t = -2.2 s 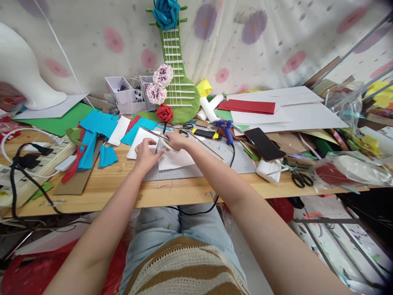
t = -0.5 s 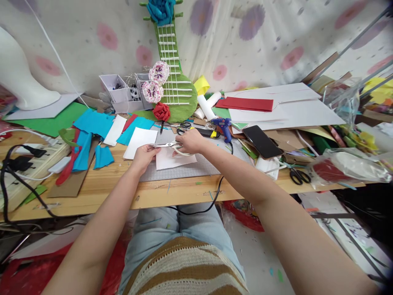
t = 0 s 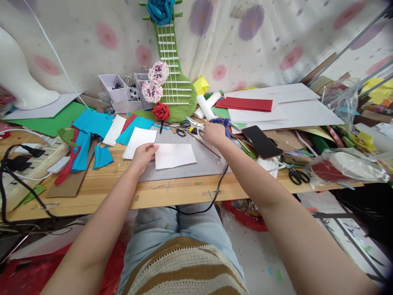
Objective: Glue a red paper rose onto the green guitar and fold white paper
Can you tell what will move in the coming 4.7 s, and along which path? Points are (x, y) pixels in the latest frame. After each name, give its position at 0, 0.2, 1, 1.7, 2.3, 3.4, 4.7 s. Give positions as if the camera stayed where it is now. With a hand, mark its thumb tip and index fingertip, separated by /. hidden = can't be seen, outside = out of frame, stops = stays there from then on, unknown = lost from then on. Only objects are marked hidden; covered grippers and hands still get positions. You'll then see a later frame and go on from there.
white-handled scissors: (201, 128) (204, 133) (208, 136) stops
left hand: (161, 146)/(159, 146) (159, 146)/(158, 143) (160, 146)/(159, 144) (163, 148)/(159, 141) (162, 147)/(155, 141) (152, 158)/(163, 144) (163, 146)/(160, 143)
right hand: (200, 132)/(205, 129) (206, 137)/(211, 132) (177, 159)/(176, 153) (185, 153)/(180, 149) (186, 147)/(186, 140) (189, 153)/(185, 152) (188, 148)/(191, 141)

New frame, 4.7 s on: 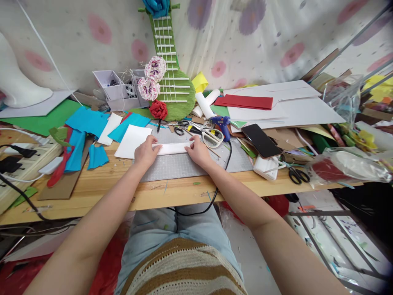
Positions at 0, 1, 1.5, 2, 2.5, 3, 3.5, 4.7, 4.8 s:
left hand: (160, 146)/(157, 142) (159, 144)/(162, 135) (178, 164)/(181, 151) (178, 163)/(180, 151) (174, 163)/(177, 152) (167, 165)/(168, 151) (167, 154)/(166, 138) (168, 160)/(175, 152) (172, 158)/(176, 149)
right hand: (187, 148)/(189, 140) (185, 148)/(185, 144) (185, 147)/(185, 143) (184, 147)/(185, 140) (185, 148)/(179, 138) (194, 147)/(185, 138) (188, 143)/(189, 133) (184, 143)/(178, 145) (185, 139)/(178, 143)

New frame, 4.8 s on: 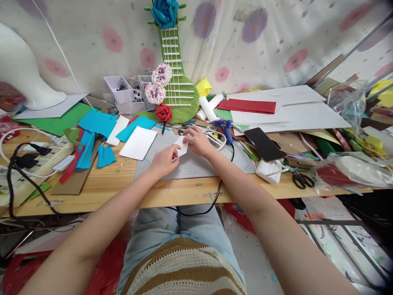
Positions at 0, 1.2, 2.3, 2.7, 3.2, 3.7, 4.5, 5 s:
left hand: (175, 158)/(180, 151) (165, 164)/(166, 156) (172, 162)/(170, 158) (173, 161)/(169, 158) (173, 162)/(170, 160) (173, 163)/(170, 160) (169, 167)/(167, 144) (178, 147)/(170, 135)
right hand: (188, 141)/(182, 144) (175, 162)/(178, 163) (174, 160)/(176, 159) (174, 160)/(177, 159) (174, 161)/(175, 158) (185, 162)/(183, 147) (182, 163)/(183, 143) (193, 149)/(193, 138)

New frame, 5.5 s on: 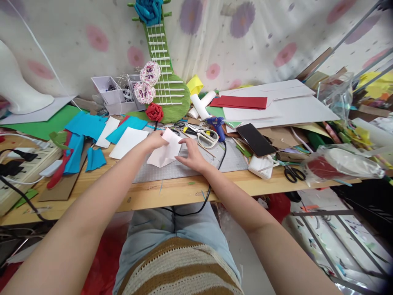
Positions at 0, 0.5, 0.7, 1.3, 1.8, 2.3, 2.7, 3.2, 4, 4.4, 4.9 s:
left hand: (170, 146)/(168, 138) (159, 145)/(152, 137) (155, 155)/(146, 136) (167, 158)/(166, 159) (166, 154)/(164, 157) (166, 155)/(163, 156) (167, 155)/(163, 156) (168, 154)/(169, 153) (165, 155)/(166, 152) (161, 156)/(165, 148) (167, 157)/(170, 156)
right hand: (177, 157)/(178, 145) (185, 156)/(179, 151) (185, 158)/(175, 152) (184, 157)/(175, 153) (177, 158)/(174, 155) stops

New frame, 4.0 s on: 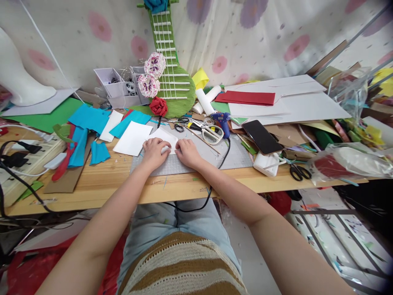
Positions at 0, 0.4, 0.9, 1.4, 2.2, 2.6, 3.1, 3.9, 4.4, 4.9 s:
white paper sheet: (164, 140) (165, 141) (164, 139) (164, 140) (171, 143) (173, 143) (175, 140) (173, 152) (177, 152) (177, 153)
left hand: (169, 150)/(170, 147) (165, 151)/(169, 143) (171, 152)/(174, 151) (170, 152)/(172, 148) (164, 150)/(160, 144) (167, 152)/(164, 143) (164, 147)/(168, 137) (159, 146)/(167, 141) (172, 150)/(173, 142) (172, 151)/(178, 140)
right hand: (177, 150)/(176, 149) (179, 150)/(176, 150) (179, 151)/(176, 150) (176, 142)/(179, 131) (178, 149)/(180, 139) (176, 152)/(177, 142) (163, 165)/(163, 161) (183, 144)/(180, 134) (180, 142)/(176, 139) (187, 144)/(178, 142)

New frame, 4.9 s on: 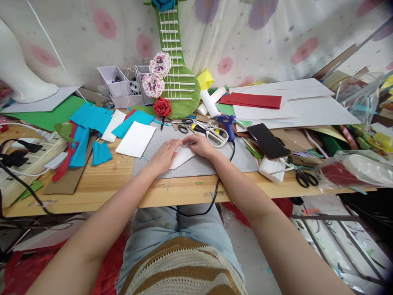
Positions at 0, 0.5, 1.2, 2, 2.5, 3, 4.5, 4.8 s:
left hand: (175, 153)/(181, 142) (176, 153)/(182, 148) (175, 154)/(183, 147) (174, 155)/(182, 149) (176, 154)/(181, 148) (176, 154)/(180, 149) (182, 162)/(183, 148) (181, 161)/(182, 147)
right hand: (190, 146)/(181, 143) (195, 144)/(183, 140) (192, 146)/(180, 147) (192, 147)/(182, 148) (183, 140)/(183, 132) (186, 144)/(184, 129) (185, 151)/(184, 151) (185, 150)/(183, 149)

